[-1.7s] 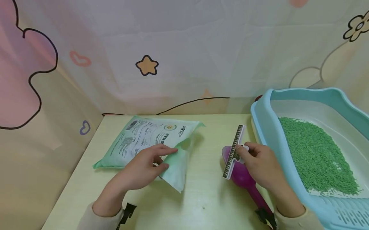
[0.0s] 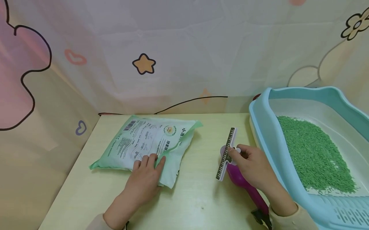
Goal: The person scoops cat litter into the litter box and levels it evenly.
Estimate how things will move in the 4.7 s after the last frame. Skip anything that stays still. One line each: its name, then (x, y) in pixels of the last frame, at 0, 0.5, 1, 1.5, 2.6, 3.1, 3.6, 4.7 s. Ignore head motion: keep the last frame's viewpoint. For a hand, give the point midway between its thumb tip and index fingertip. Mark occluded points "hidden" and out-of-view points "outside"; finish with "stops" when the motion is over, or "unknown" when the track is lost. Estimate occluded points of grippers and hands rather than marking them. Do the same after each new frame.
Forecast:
white piano-key sealing clip: (227, 155) (225, 151) (221, 150) (212, 154) (187, 151) (185, 153) (181, 151) (178, 153)
left hand: (165, 166) (165, 162) (162, 158) (164, 157) (164, 159) (164, 159) (166, 161) (163, 164)
right hand: (231, 153) (232, 149) (226, 148) (218, 153) (196, 149) (195, 150) (190, 150) (185, 150)

